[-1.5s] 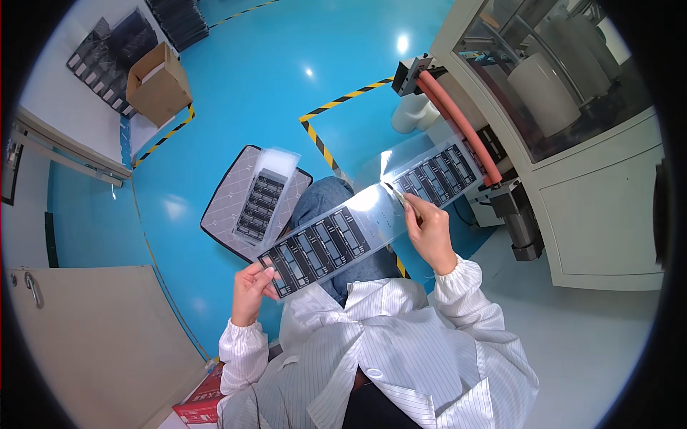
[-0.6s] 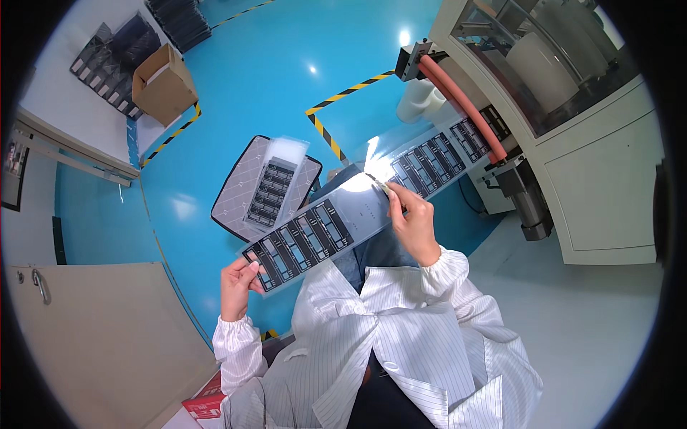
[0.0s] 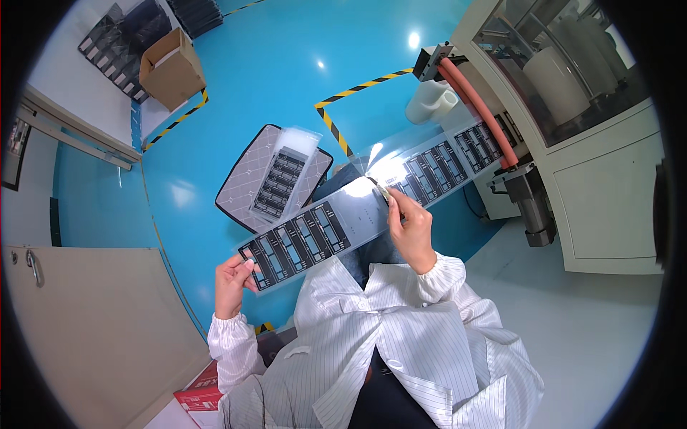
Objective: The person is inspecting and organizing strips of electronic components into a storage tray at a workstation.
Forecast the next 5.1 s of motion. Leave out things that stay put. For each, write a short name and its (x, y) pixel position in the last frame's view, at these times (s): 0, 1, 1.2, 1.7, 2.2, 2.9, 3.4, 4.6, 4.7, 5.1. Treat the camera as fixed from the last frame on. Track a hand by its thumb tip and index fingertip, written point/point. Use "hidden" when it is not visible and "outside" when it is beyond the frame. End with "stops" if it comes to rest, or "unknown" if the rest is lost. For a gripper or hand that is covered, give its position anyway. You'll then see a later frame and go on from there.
small utility knife: (381, 191) (345, 202) (353, 230) (421, 204) (440, 187) (454, 168) (427, 221) (269, 238) (284, 232) (362, 181)
black printed film sheet with long clear margin: (295, 246) (271, 259) (266, 261) (260, 196) (278, 181) stops
black printed film sheet: (426, 176) (402, 190) (395, 194) (431, 177) (431, 177) (401, 180) (349, 216) (303, 263) (303, 262) (291, 264)
black printed film sheet: (479, 146) (470, 153) (466, 153) (468, 153) (468, 153) (453, 152) (412, 176) (371, 200) (376, 199) (361, 216)
black printed film sheet: hidden hidden hidden hidden hidden hidden (471, 148) (446, 157) stops
left hand: (250, 260)/(256, 254) (228, 274)/(234, 272) (225, 276)/(231, 275) (236, 222)/(236, 218) (270, 200)/(252, 192) (335, 214)/(320, 188) (297, 221)/(278, 197) (258, 270)/(238, 242) (255, 271)/(235, 243) (242, 274)/(221, 246)
right hand: (391, 200)/(389, 190) (356, 214)/(354, 204) (363, 241)/(360, 234) (428, 211)/(418, 209) (445, 192)/(445, 190) (458, 181)/(446, 174) (441, 217)/(431, 225) (297, 239)/(276, 231) (313, 233)/(293, 223) (389, 187)/(372, 174)

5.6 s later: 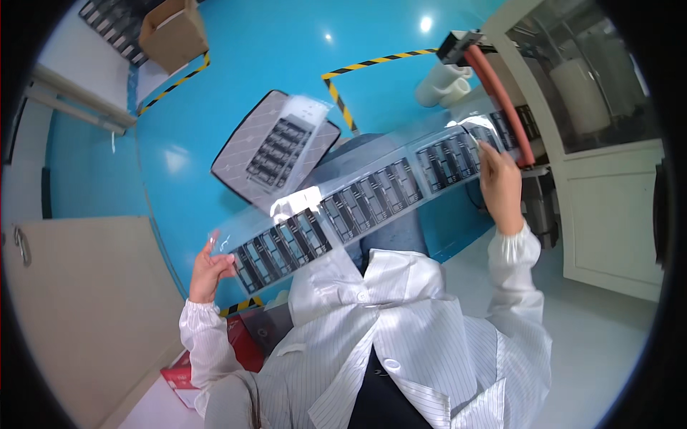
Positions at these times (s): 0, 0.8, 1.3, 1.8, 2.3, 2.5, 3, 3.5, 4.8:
small utility knife: (473, 139) (293, 219) (290, 247) (190, 227) (237, 117) (372, 20) (457, 12) outside (344, 144)
black printed film sheet: (280, 250) (262, 256) (249, 261) (271, 295) (252, 314) (227, 239) (230, 273) (200, 206) (285, 143)
black printed film sheet: (371, 198) (350, 205) (338, 214) (352, 240) (365, 263) (331, 213) (301, 246) stops
black printed film sheet: (449, 161) (430, 172) (413, 183) (397, 193) (402, 183) (403, 180) (379, 198) stops
black printed film sheet: hidden (478, 146) (463, 158) (449, 149) stops
left hand: (231, 256)/(220, 234) (205, 262)/(209, 259) (193, 267)/(196, 263) (209, 269)/(215, 272) (222, 255)/(227, 263) (187, 208)/(196, 215) (203, 252)/(208, 261) (187, 203)/(194, 200) (258, 250)/(265, 237)
right hand: (481, 159)/(476, 144) (307, 240)/(296, 217) (304, 270)/(293, 249) (202, 225)/(212, 231) (272, 123)/(265, 116) (384, 30)/(387, 31) (463, 21)/(450, 24) (420, 8)/(409, 15) (358, 142)/(353, 131)

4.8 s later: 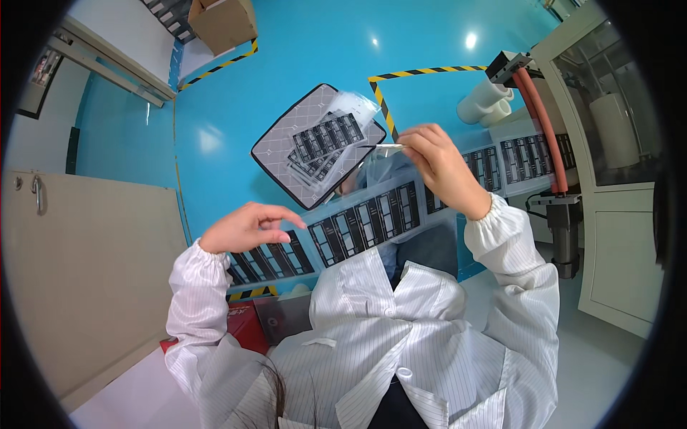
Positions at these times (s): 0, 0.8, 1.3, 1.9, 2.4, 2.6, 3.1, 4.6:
small utility knife: (391, 146) (450, 262) (367, 270) (512, 254) (300, 210) (264, 230) (343, 198) (463, 214)
black printed film sheet: (268, 258) (331, 222) (302, 233) (278, 242) (267, 267) (261, 272) (257, 273) (222, 273)
black printed film sheet: (365, 223) (444, 184) (436, 191) (411, 199) (390, 212) (376, 217) (350, 228) (420, 185)
black printed film sheet: (469, 177) (523, 160) (529, 184) (515, 194) (451, 201) (437, 201) (431, 202) (504, 169)
black printed film sheet: (526, 158) hidden hidden (562, 183) (523, 179) (515, 177) (511, 180) hidden
left hand: (288, 241)/(296, 229) (295, 213)/(292, 213) (248, 211)/(251, 213) (230, 227)/(231, 223) (236, 253)/(236, 249) (233, 261)/(233, 256) (222, 267)/(223, 261) (207, 299)/(204, 286)
right hand: (405, 145)/(401, 134) (451, 247)/(437, 249) (382, 265)/(373, 260) (517, 258)/(514, 253) (354, 216)/(320, 203) (305, 238)/(275, 223) (380, 209)/(356, 191) (469, 222)/(462, 223)

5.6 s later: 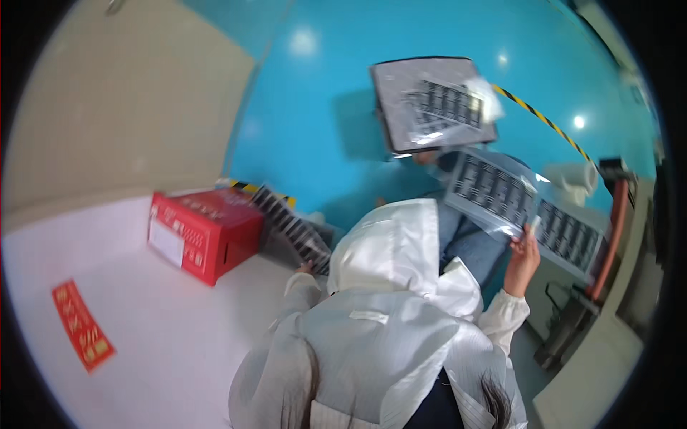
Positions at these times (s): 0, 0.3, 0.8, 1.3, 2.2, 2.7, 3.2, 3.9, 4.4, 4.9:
small utility knife: (526, 231) (532, 237) (520, 235) (526, 234) (540, 233) (380, 116) (355, 119) (457, 166) (523, 199) (505, 181)
black printed film sheet: (292, 227) (319, 231) stops
black printed film sheet: (492, 191) (487, 196) (478, 189) (457, 167) (423, 161) (404, 162) (387, 164) (361, 166) (350, 164) (363, 165)
black printed film sheet: (567, 236) (560, 235) (551, 229) (544, 223) (521, 208) (515, 201) (497, 195) (464, 198) (459, 199) (469, 196)
black printed film sheet: hidden (596, 256) (595, 252) (594, 254) (584, 242) (577, 233) (565, 227) (549, 226) (537, 230) (553, 224)
left hand: (318, 253)/(315, 258) (374, 166)/(378, 164) (438, 166)/(437, 146) (431, 123)/(442, 101) (380, 135)/(376, 90) (367, 149)/(362, 94) (353, 154)/(349, 100) (316, 151)/(309, 101) (310, 141)/(302, 98) (319, 148)/(311, 95)
right hand: (534, 242)/(530, 232) (528, 245)/(521, 233) (517, 243)/(507, 232) (448, 229)/(448, 213) (540, 247)/(538, 233) (410, 137)/(395, 113) (386, 141)/(371, 118) (475, 193)/(471, 168) (533, 222)/(535, 203) (516, 192)/(516, 188)

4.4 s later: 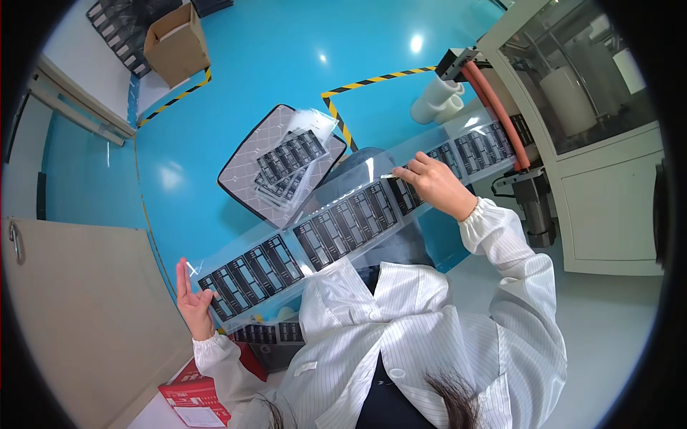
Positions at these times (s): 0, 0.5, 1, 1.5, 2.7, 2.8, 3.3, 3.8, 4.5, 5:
small utility knife: (389, 176) (350, 194) (172, 253) (378, 17) outside (412, 43) (407, 166) (392, 190) (398, 218) (451, 192)
black printed film sheet: (250, 278) (256, 275) (272, 287) (258, 294) (341, 218) (335, 223) (339, 222) (337, 219) (334, 215) (225, 311)
black printed film sheet: (346, 224) (343, 222) (350, 220) (359, 216) (420, 178) (417, 177) (430, 172) (428, 171) stops
black printed film sheet: (424, 180) (425, 171) (427, 172) (430, 173) (481, 150) (472, 146) (490, 142) (492, 144) (491, 143) (483, 147)
left hand: (211, 288)/(182, 261) (218, 291)/(183, 257) (238, 291)/(188, 236) (199, 312)/(162, 267) (330, 217)/(318, 212) (324, 219)/(311, 213) (326, 220)/(308, 213) (325, 215)/(303, 210) (314, 215)/(298, 213) (224, 321)/(232, 321)
right hand: (412, 182)/(400, 169) (366, 192)/(363, 189) (186, 250)/(201, 261) (383, 26)/(385, 26) (456, 5)/(448, 9) (430, 56)/(422, 61) (413, 179)/(406, 158) (399, 204)/(395, 182) (409, 235)/(402, 218) (458, 198)/(448, 195)

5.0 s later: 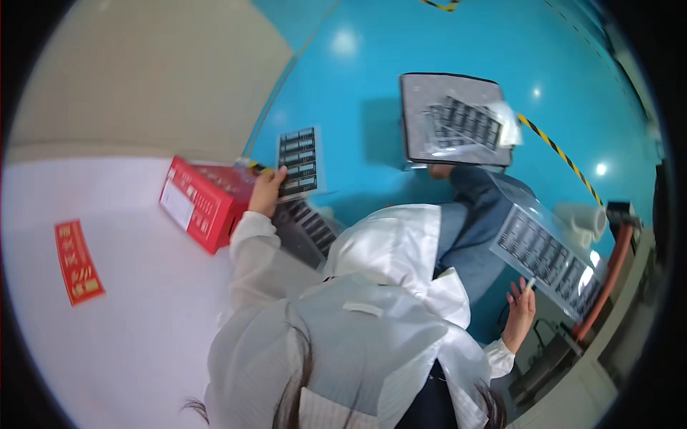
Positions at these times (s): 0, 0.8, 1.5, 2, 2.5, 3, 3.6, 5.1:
small utility knife: (529, 284) (558, 272) (549, 270) (530, 216) (525, 205) (594, 278) (569, 269) (524, 301)
black printed film sheet: (298, 162) (307, 231) hidden hidden hidden hidden hidden hidden
black printed film sheet: (534, 247) (547, 251) (543, 248) (537, 250) (538, 249) (535, 249) (533, 244) (493, 136)
left hand: (288, 167)/(294, 174) (292, 222)/(291, 228) (526, 207)/(534, 189) (515, 218)/(528, 190) (512, 216)/(527, 188) (513, 215)/(526, 179) (511, 219)/(502, 229) (459, 125)/(453, 138)
right hand: (528, 294)/(525, 283) (557, 283)/(558, 270) (546, 280)/(540, 268) (538, 241)/(542, 223) (532, 229)/(536, 209) (591, 297)/(596, 281) (563, 282)/(573, 272) (520, 308)/(517, 302)

